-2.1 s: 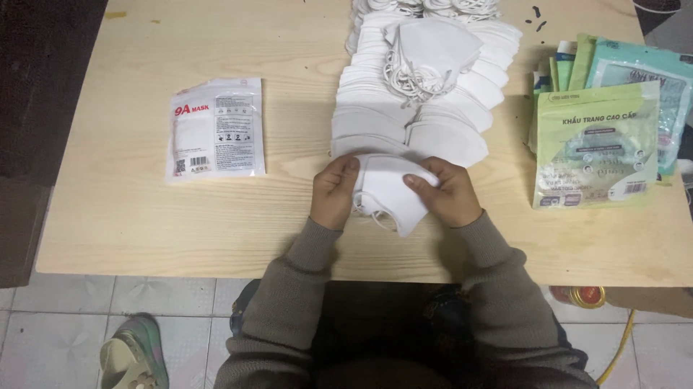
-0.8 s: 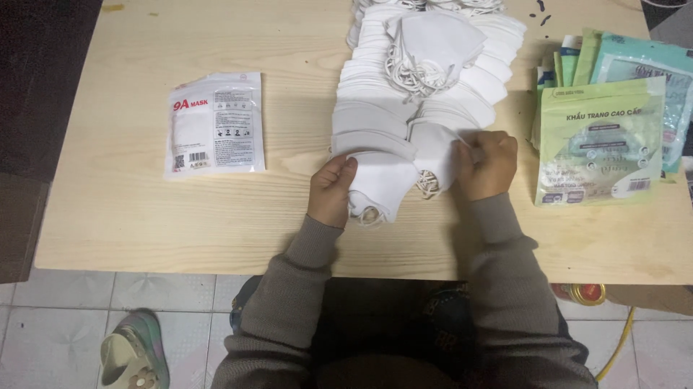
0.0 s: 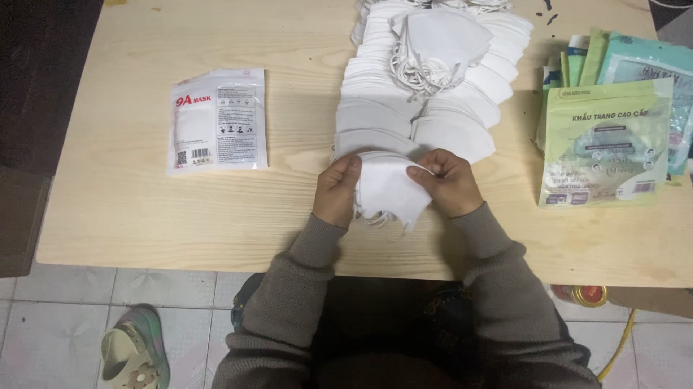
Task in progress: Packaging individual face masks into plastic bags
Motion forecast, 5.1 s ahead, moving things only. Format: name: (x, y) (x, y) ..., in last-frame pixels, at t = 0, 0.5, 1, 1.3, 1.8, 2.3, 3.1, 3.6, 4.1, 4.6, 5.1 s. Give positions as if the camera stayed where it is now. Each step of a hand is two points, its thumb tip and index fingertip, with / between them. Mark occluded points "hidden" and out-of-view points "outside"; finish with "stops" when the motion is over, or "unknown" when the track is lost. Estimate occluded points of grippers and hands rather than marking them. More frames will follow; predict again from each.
stack of white face masks: (388, 188) (359, 166) (305, 151) (312, 150) (337, 156) (382, 186) (314, 147) (327, 151) (361, 173) (382, 186) (380, 186)
white folded face mask: hidden hidden (369, 157) (372, 159) (438, 136) (387, 186) hidden hidden hidden hidden hidden
white folded face mask: hidden hidden hidden hidden hidden hidden (377, 159) (424, 147) (451, 129) (391, 186) hidden
left hand: (354, 157)/(364, 151) (327, 147)/(328, 128) (265, 137)/(273, 126) (270, 138)/(278, 124) (298, 142)/(303, 129) (342, 156)/(350, 142) (276, 142)/(275, 130) (289, 144)/(290, 132) (329, 154)/(331, 142) (344, 157)/(350, 146) (349, 161)/(353, 152)
right hand: (412, 169)/(420, 167) (422, 154)/(429, 153) (387, 163)/(400, 140) (387, 161)/(394, 148) (485, 133)/(479, 127) (414, 169)/(412, 168) (387, 161)/(401, 139) (452, 139)/(458, 128) (487, 125)/(496, 126) (415, 166)/(419, 160) (426, 146)/(442, 136)

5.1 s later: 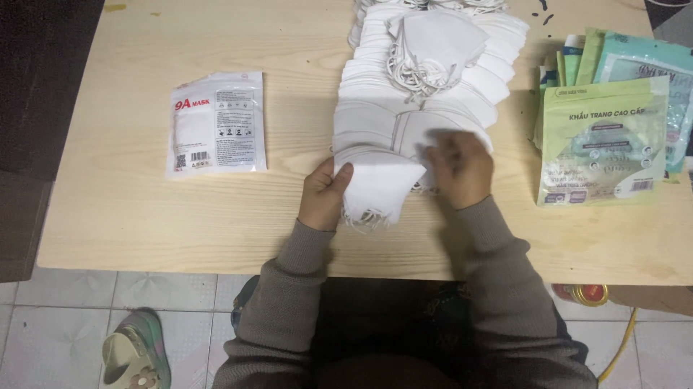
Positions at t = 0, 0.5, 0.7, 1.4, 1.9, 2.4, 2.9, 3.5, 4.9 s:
white folded face mask: (422, 136) (427, 144) (435, 144) (392, 187) hidden hidden hidden hidden hidden
white folded face mask: hidden hidden hidden (424, 134) (424, 134) (425, 147) (409, 178) (387, 188) hidden
right hand: (424, 146)/(439, 136) (450, 144)/(459, 134) (457, 141)/(464, 133) (412, 167)/(411, 162) (425, 150)/(430, 137) (458, 142)/(462, 136) (433, 158)/(439, 152) (425, 146)/(431, 144) (410, 168)/(416, 166)

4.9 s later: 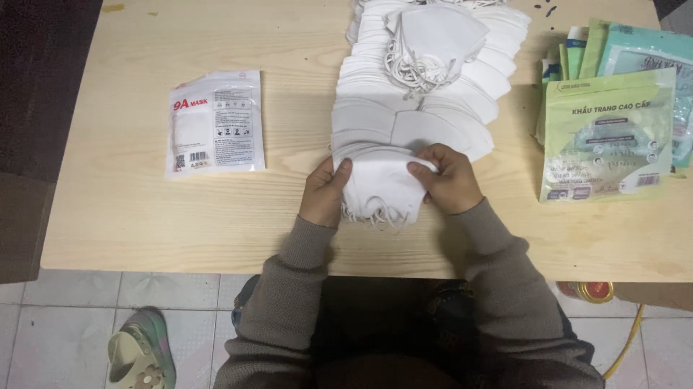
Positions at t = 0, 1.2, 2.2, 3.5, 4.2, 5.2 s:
stack of white face masks: (381, 185) (381, 185) (378, 181) (376, 175) (372, 174) (388, 184)
white folded face mask: (427, 130) (450, 130) hidden hidden hidden hidden
white folded face mask: hidden hidden hidden (433, 146) (458, 127) (391, 184)
left hand: (349, 158)/(355, 149) (357, 172)/(364, 159) (352, 154)/(357, 152) (345, 158)/(352, 147) (336, 153)/(346, 141) (355, 163)/(368, 157)
right hand: (410, 165)/(416, 163) (478, 126)/(485, 127) (450, 154)/(472, 125) (458, 146)/(465, 135) (484, 127)/(499, 123) (455, 147)/(472, 128)

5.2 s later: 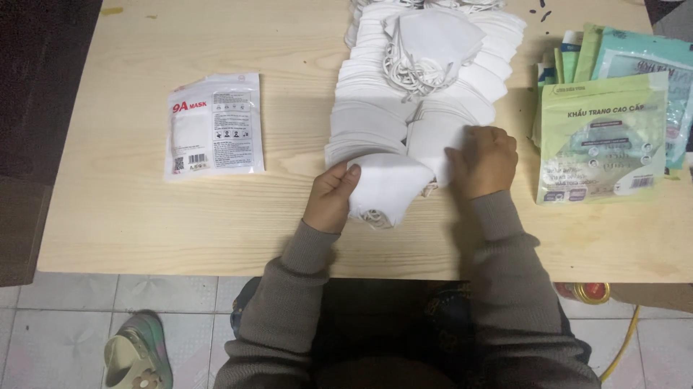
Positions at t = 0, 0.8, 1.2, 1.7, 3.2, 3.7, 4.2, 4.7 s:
stack of white face masks: (387, 186) (379, 185) (370, 185) (385, 190) (373, 185) (381, 187) stops
white folded face mask: (435, 143) (436, 146) (426, 162) (389, 190) hidden hidden hidden hidden
white folded face mask: hidden hidden hidden (441, 135) (402, 177) (384, 187) hidden hidden
left hand: (354, 165)/(367, 159) (350, 162)/(360, 155) (348, 162)/(359, 157) (355, 163)/(367, 159) (343, 159)/(353, 151) (353, 164)/(359, 154) stops
right hand: (453, 149)/(470, 130) (468, 135)/(469, 137) (458, 140)/(462, 137) (413, 165)/(415, 161) (414, 165)/(427, 142) (399, 163)/(410, 145) (454, 151)/(475, 134) (480, 130)/(483, 130)

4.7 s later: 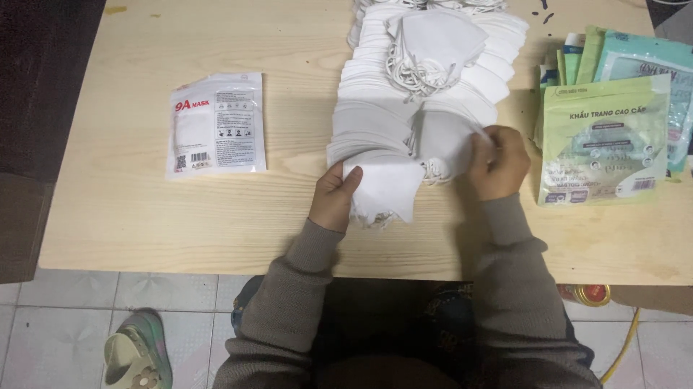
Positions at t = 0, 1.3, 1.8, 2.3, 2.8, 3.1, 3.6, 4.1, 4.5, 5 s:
white folded face mask: (446, 142) (394, 188) hidden hidden hidden hidden hidden hidden hidden hidden
white folded face mask: hidden (440, 136) (444, 139) (454, 137) (425, 177) (397, 186) hidden hidden hidden hidden
left hand: (358, 167)/(362, 158) (360, 166)/(364, 155) (363, 166)/(366, 155) (357, 168)/(360, 157) (356, 164)/(360, 153) (348, 160)/(358, 152) (358, 159)/(369, 158) (346, 157)/(357, 153) (361, 161)/(361, 147) (356, 164)/(355, 145)
right hand: (482, 131)/(485, 131) (459, 151)/(478, 128) (470, 140)/(482, 131) (497, 136)/(503, 130) (448, 160)/(449, 152) (425, 167)/(430, 160) (417, 171)/(419, 164) (428, 161)/(432, 155) (412, 162)/(412, 155) (460, 156)/(484, 129)

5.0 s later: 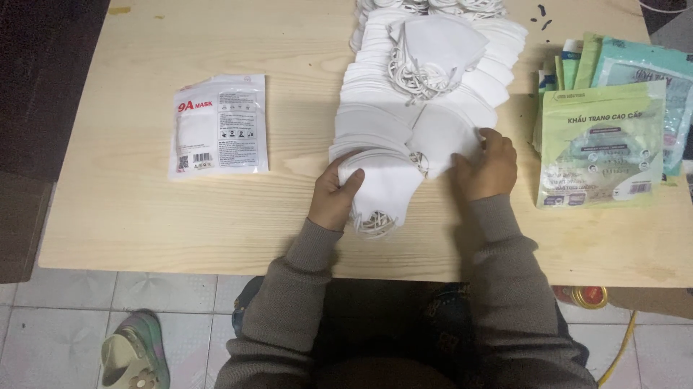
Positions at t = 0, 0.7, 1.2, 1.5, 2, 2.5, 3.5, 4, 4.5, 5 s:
stack of white face masks: (381, 188) (383, 187) (386, 187) (386, 186) (386, 188) (386, 187) (308, 153) (310, 152) (356, 179) (375, 189)
white folded face mask: (444, 138) (401, 181) (389, 187) hidden hidden hidden hidden hidden hidden hidden
white folded face mask: hidden hidden hidden hidden hidden hidden (375, 166) (406, 154) (406, 180) (381, 189)
left hand: (358, 165)/(357, 146) (351, 159)/(357, 146) (363, 166)/(359, 146) (361, 166)/(357, 145) (359, 166)/(355, 145) (360, 165)/(356, 145) (275, 150)/(276, 125) (277, 149)/(266, 130) (328, 160)/(326, 137) (348, 164)/(350, 145)
right hand: (460, 158)/(484, 131) (428, 165)/(431, 162) (430, 152)/(436, 150) (455, 152)/(480, 128) (471, 139)/(471, 137) (476, 141)/(479, 143) (384, 167)/(392, 153) (433, 138)/(444, 131) (426, 153)/(429, 137) (407, 162)/(404, 150)

